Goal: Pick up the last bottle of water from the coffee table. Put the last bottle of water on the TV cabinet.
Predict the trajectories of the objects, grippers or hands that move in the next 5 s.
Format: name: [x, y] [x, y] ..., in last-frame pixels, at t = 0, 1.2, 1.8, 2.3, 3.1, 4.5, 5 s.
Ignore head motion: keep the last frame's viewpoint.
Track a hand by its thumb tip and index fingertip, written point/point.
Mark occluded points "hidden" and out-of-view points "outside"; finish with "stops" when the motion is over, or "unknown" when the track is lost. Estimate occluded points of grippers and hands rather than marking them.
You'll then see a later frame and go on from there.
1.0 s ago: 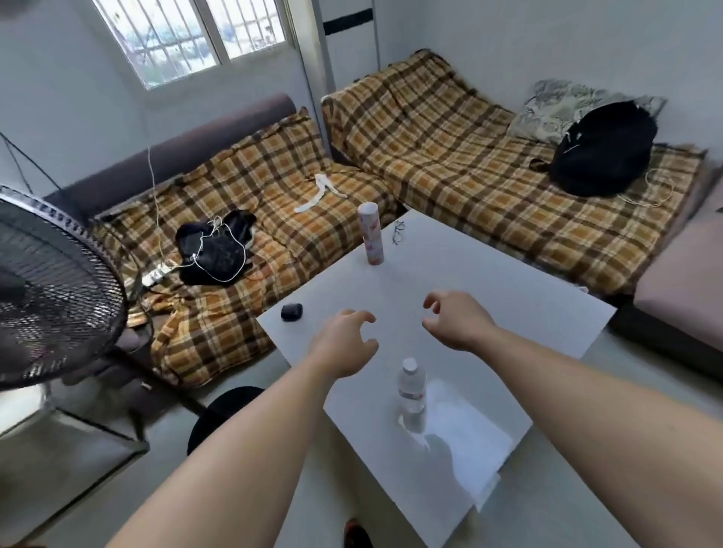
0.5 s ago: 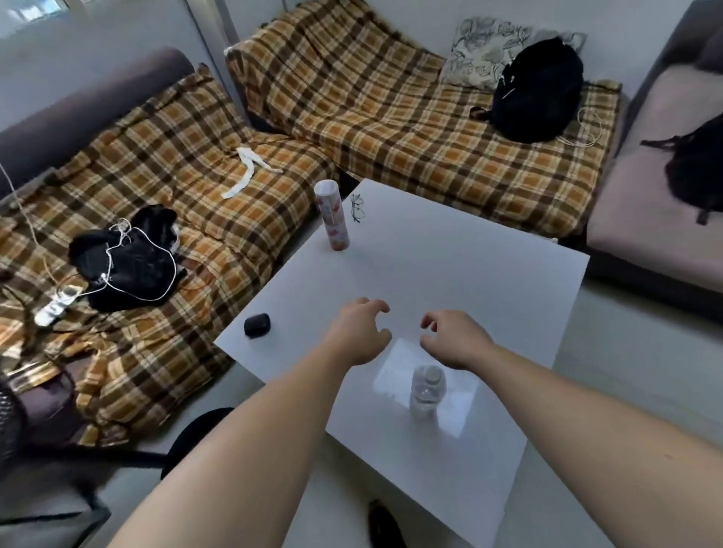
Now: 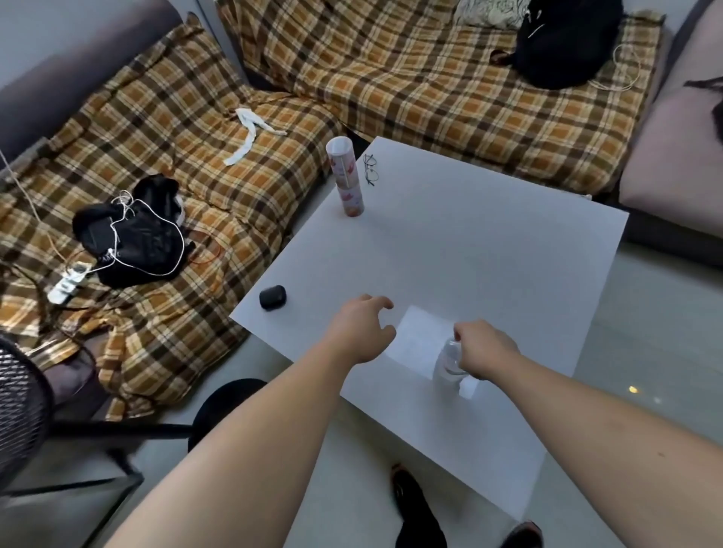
clear water bottle with white cap and red-white label: [451, 365] outside hidden hidden hidden hidden hidden
left hand: [390, 322]/[389, 300] outside unknown
right hand: [472, 350]/[462, 341] outside unknown

